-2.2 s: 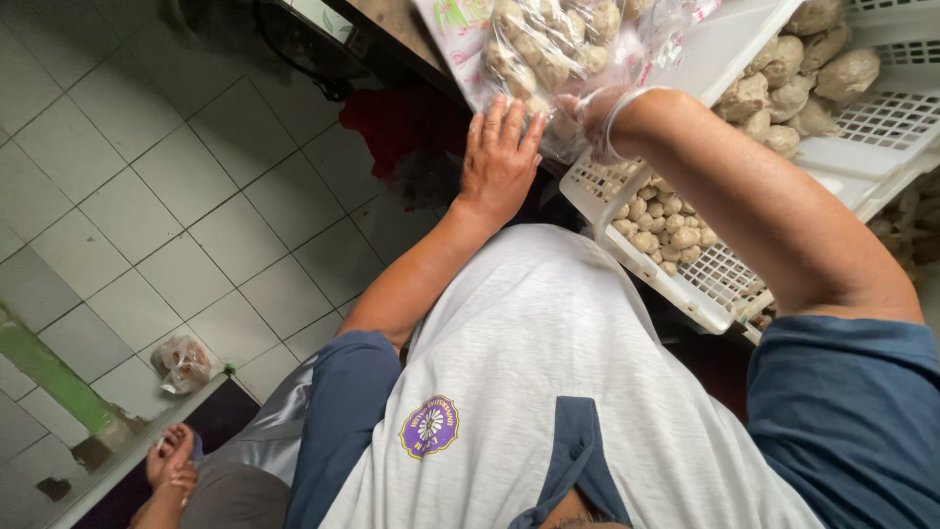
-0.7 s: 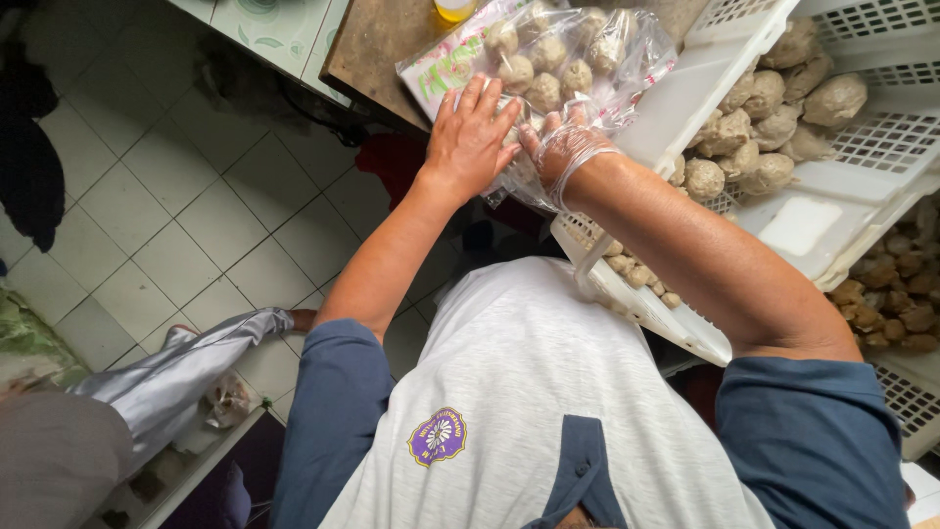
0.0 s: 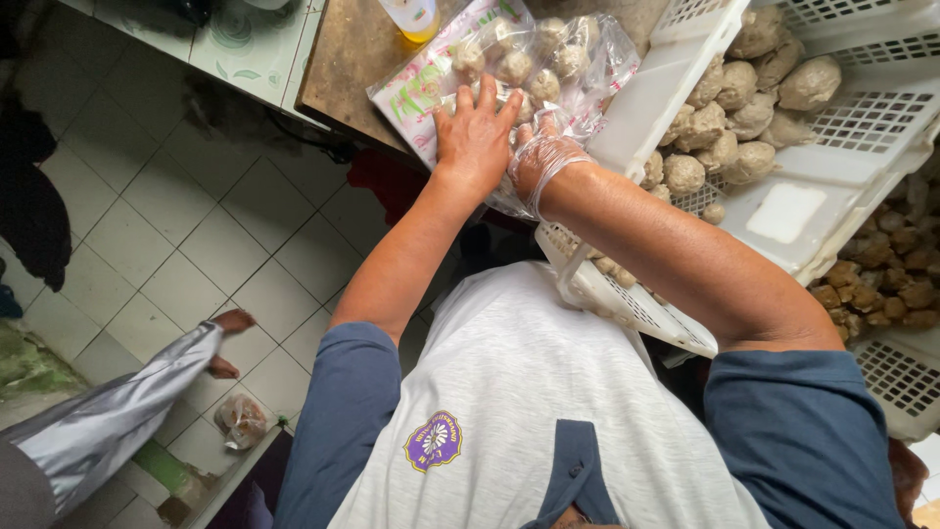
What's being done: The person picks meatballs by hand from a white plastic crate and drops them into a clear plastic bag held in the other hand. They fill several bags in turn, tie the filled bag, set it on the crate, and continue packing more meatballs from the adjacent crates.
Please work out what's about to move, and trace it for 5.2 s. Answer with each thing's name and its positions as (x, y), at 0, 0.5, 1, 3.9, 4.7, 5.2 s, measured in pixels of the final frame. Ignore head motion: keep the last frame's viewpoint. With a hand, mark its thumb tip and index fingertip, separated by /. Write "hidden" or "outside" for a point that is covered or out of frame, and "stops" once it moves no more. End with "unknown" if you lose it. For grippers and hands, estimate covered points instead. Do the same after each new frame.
clear plastic bag of meatballs: (536, 81) (536, 90) (530, 82) hidden hidden (802, 254)
right hand: (525, 187)/(508, 145) (556, 118)/(517, 73) (549, 142)/(527, 65) (856, 331)/(877, 320) (867, 322)/(890, 324) (843, 333)/(870, 332)

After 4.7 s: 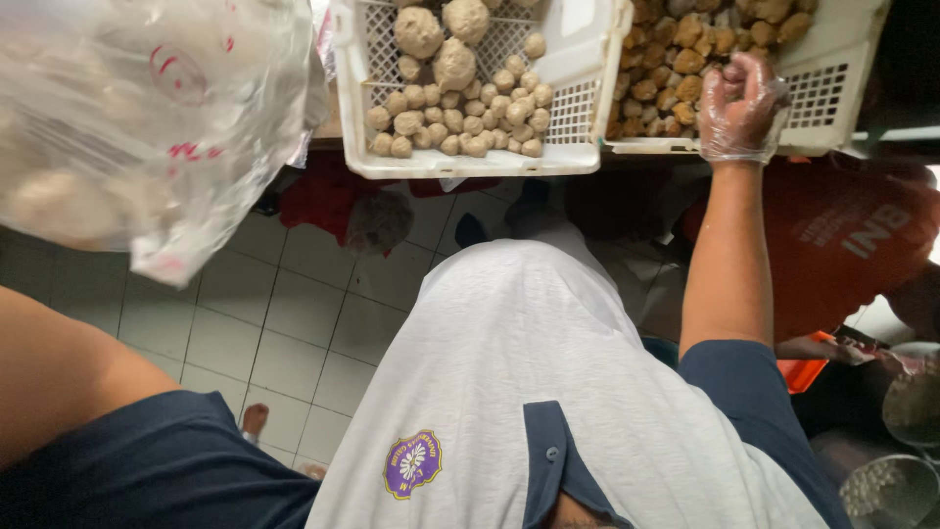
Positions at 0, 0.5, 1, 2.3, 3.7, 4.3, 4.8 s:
clear plastic bag of meatballs: hidden outside (517, 47) (483, 72) (489, 50) (497, 68) (509, 48)
right hand: (714, 64)/(731, 51) (695, 87)/(713, 68) (502, 136)/(495, 137) (573, 97)/(559, 33) (494, 125)/(480, 124) (504, 137)/(512, 105) (691, 35)/(696, 1)

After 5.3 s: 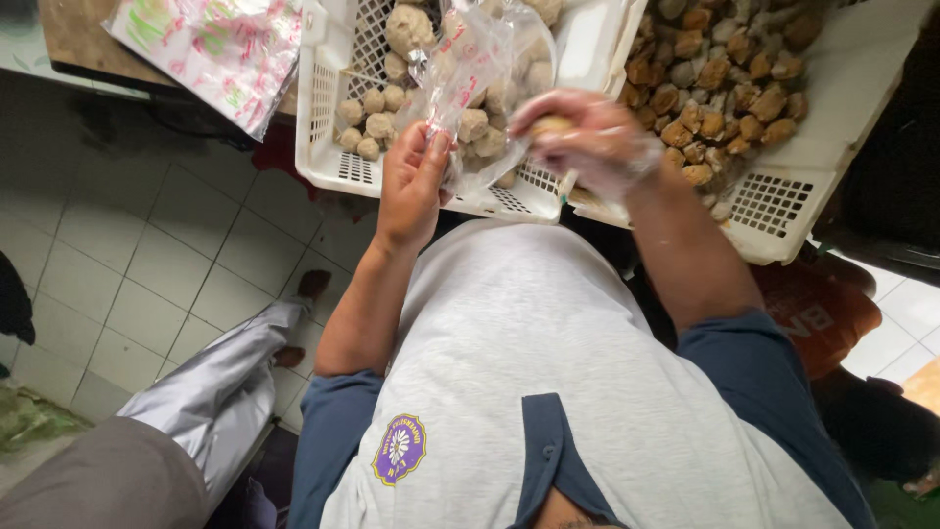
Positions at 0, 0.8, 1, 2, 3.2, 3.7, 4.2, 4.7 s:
fried tofu meatball: hidden (638, 75) (654, 97) hidden hidden hidden hidden hidden
fried tofu meatball: hidden hidden hidden hidden (670, 142) (500, 116) hidden hidden
left hand: (440, 139)/(449, 149) (418, 133)/(429, 137) (421, 128)/(434, 133) (413, 134)/(424, 134) (398, 142)/(408, 136) (411, 133)/(420, 133) (403, 139)/(412, 135) (411, 135)/(421, 133)
right hand: (538, 141)/(527, 127) (632, 130)/(620, 114) (625, 94)/(626, 89) (634, 94)/(634, 79) (650, 159)/(663, 138) (491, 127)/(479, 122) (754, 105)/(776, 95) (486, 154)/(473, 111)

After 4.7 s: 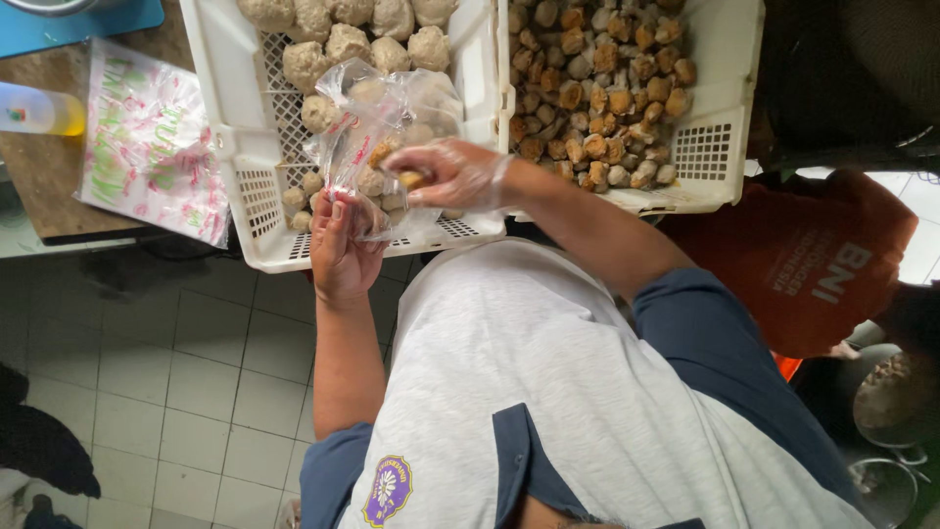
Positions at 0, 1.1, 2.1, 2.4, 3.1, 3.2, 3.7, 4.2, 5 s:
fried tofu meatball: hidden hidden hidden hidden (613, 70) (519, 131) hidden hidden hidden
left hand: (337, 205)/(347, 200) (367, 195)/(369, 196) (368, 206)/(374, 206) (360, 211)/(363, 212) (370, 205)/(375, 204) (372, 205)/(377, 204) (356, 212)/(360, 213) (359, 208)/(365, 212) (347, 215)/(354, 213)
right hand: (410, 199)/(389, 167) (411, 178)/(389, 155) (399, 207)/(406, 195) (539, 91)/(538, 94) (597, 75)/(592, 65) (506, 143)/(492, 132) (605, 87)/(608, 65) (626, 108)/(625, 107) (625, 99)/(614, 80)

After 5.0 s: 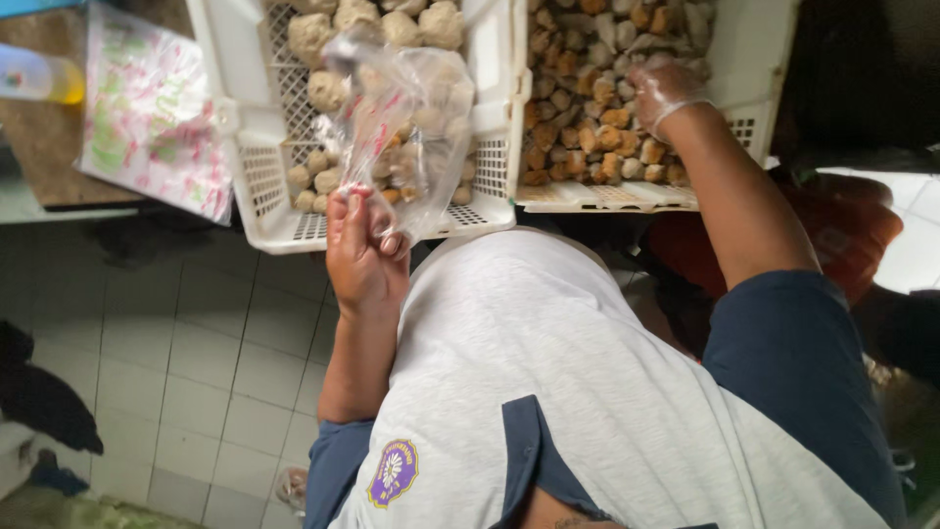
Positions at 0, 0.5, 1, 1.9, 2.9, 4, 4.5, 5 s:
left hand: (354, 198)/(361, 196) (371, 194)/(376, 193) (365, 199)/(371, 202) (368, 193)/(375, 195) (368, 196)/(375, 199) (371, 219)/(378, 221) (369, 205)/(376, 206) (388, 196)/(396, 196)
right hand: (642, 87)/(632, 67) (393, 187)/(401, 182) (584, 84)/(589, 65) (583, 102)/(592, 71) (604, 102)/(617, 81) (528, 73)/(514, 3) (589, 112)/(596, 90) (460, 165)/(447, 160)

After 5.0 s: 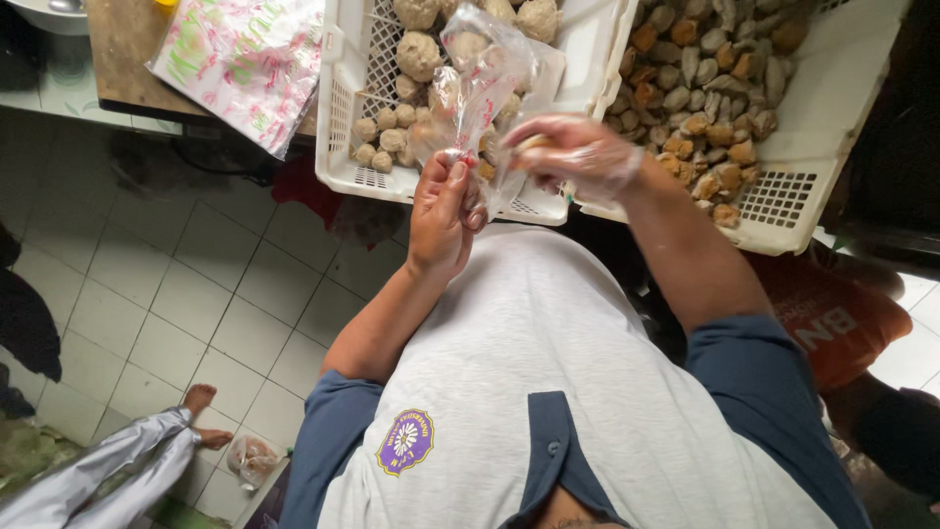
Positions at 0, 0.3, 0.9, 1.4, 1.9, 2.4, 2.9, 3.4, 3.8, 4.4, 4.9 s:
clear plastic bag of meatballs: (482, 100) (505, 107) (495, 107) (496, 110) (495, 109) (492, 109) (489, 117) (496, 111) (498, 114) (498, 114) (489, 117)
left hand: (458, 168)/(465, 169) (447, 161)/(451, 165) (448, 165)/(452, 169) (451, 167)/(457, 170) (442, 168)/(447, 174) (455, 166)/(461, 167) (443, 171)/(449, 175) stops
right hand: (530, 156)/(517, 148) (577, 102)/(574, 93) (646, 108)/(638, 99) (502, 130)/(508, 93) (665, 179)/(650, 164) (563, 151)/(547, 149) (627, 129)/(629, 118) (618, 164)/(614, 154) (479, 160)/(484, 131) (673, 202)/(666, 193) (697, 143)/(698, 133)

